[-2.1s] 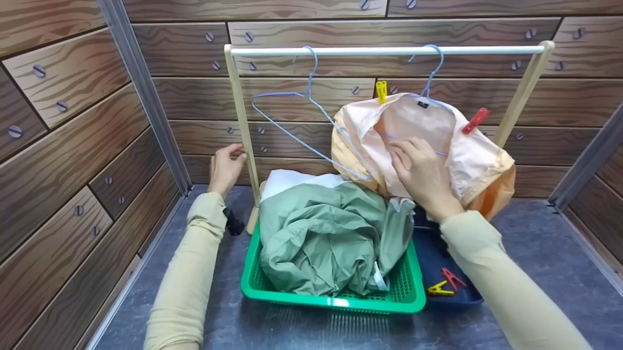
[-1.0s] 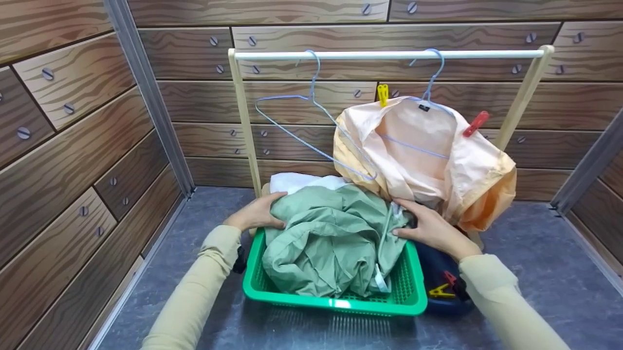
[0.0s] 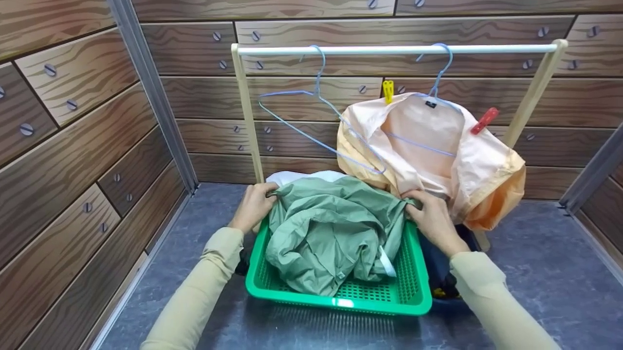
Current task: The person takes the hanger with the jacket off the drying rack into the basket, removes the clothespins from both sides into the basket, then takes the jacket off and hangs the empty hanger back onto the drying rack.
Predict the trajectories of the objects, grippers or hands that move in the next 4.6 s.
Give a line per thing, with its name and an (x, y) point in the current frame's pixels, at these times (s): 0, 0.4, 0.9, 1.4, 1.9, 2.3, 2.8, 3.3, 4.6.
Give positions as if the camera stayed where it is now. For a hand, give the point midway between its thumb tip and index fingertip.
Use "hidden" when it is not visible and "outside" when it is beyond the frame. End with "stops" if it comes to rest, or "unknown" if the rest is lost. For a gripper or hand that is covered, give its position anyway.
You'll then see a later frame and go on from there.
left hand: (290, 200) (291, 203) (296, 209) stops
right hand: (411, 205) (412, 194) (413, 200) (417, 218) (410, 197) (388, 202) (409, 226) (391, 280) (396, 234)

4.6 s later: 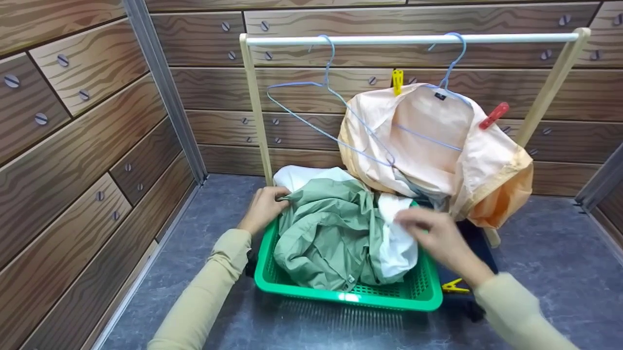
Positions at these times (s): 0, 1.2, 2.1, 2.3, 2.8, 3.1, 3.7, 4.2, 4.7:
left hand: (303, 205) (311, 186) (307, 197) (305, 193) (305, 192) (304, 194) (305, 196) (308, 205) (305, 260)
right hand: (403, 228) (396, 210) (387, 201) (394, 196) (406, 188) (411, 202) (406, 266) (405, 262) (405, 260)

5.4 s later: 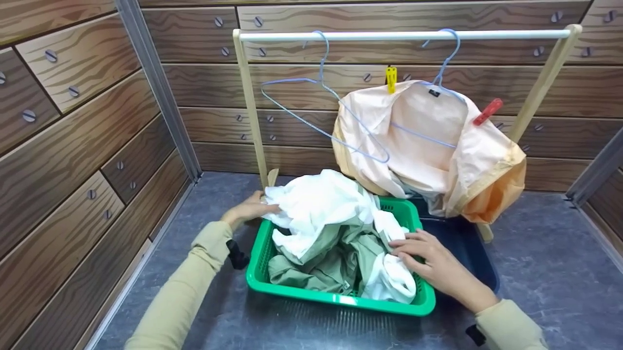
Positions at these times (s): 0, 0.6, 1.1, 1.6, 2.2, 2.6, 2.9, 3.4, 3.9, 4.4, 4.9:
left hand: (282, 202) (285, 197) (285, 199) (310, 204) (332, 257) (309, 195) (318, 198) (315, 203) (320, 202) (320, 194) (319, 229)
right hand: (399, 256) (402, 243) (361, 210) (362, 237) (372, 250) (387, 207) (377, 207) (370, 206) (376, 204) (386, 203) (395, 249)

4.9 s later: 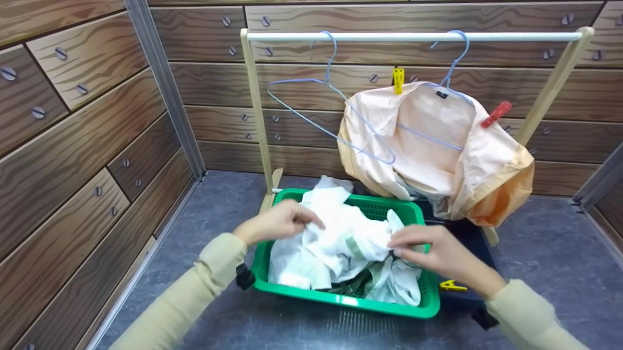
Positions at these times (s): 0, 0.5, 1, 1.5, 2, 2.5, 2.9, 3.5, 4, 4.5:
left hand: (323, 229) (329, 270) (311, 187) (323, 195) (321, 193) (324, 186) (338, 217) (349, 281) (344, 239) (338, 265)
right hand: (400, 251) (382, 287) (388, 218) (351, 199) (338, 197) (346, 193) (363, 215) (371, 277) (392, 237) (384, 257)

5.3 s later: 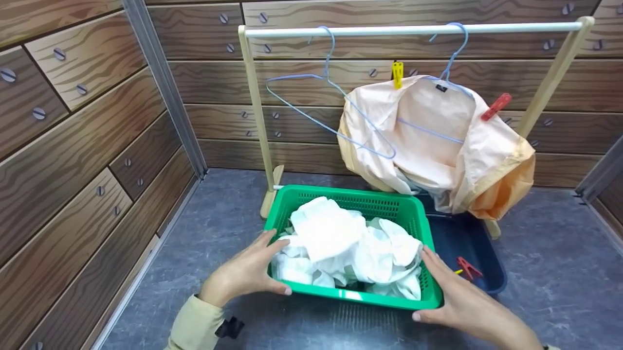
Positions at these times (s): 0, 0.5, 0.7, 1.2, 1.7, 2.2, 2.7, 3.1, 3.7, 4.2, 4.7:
blue wire hanger: (439, 99) (439, 99) (439, 99) (439, 99) (439, 99) (439, 99) (439, 99) (440, 99) (437, 99) (444, 89) (447, 109)
yellow clothespin: (397, 74) (397, 74) (397, 74) (397, 74) (397, 74) (397, 74) (397, 74) (397, 74) (396, 73) (399, 66) (396, 92)
red clothespin: (495, 107) (495, 107) (495, 107) (495, 107) (495, 107) (495, 107) (495, 107) (495, 107) (492, 107) (505, 93) (514, 108)
left hand: (301, 266) (302, 260) (303, 258) (281, 204) (266, 153) (272, 144) stops
right hand: (422, 279) (419, 266) (418, 265) (427, 255) (435, 249) (436, 262) (470, 220) (520, 148) (509, 141) (520, 126) (535, 139)

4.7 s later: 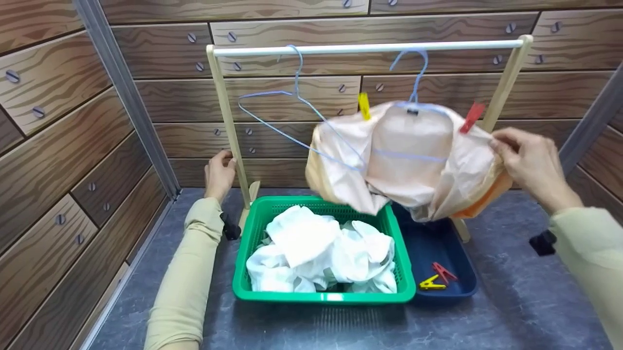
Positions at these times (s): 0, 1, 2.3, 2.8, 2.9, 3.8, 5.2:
peach jacket: (409, 159) (410, 187) (404, 207) (387, 214) (384, 215) (337, 198) (335, 219)
blue wire hanger: (412, 121) (413, 158) (412, 193) (392, 209) (387, 212) (328, 178) (323, 204)
yellow clothespin: (364, 106) (367, 142) (366, 175) (341, 195) (335, 200) (278, 170) (268, 197)
red clothespin: (471, 118) (468, 158) (468, 200) (451, 211) (445, 213) (384, 172) (384, 198)
left hand: (248, 162) (323, 161) (346, 193) (324, 212) (319, 216) (267, 195) (260, 219)
right hand: (492, 146) (489, 183) (484, 222) (470, 233) (464, 234) (419, 197) (418, 222)

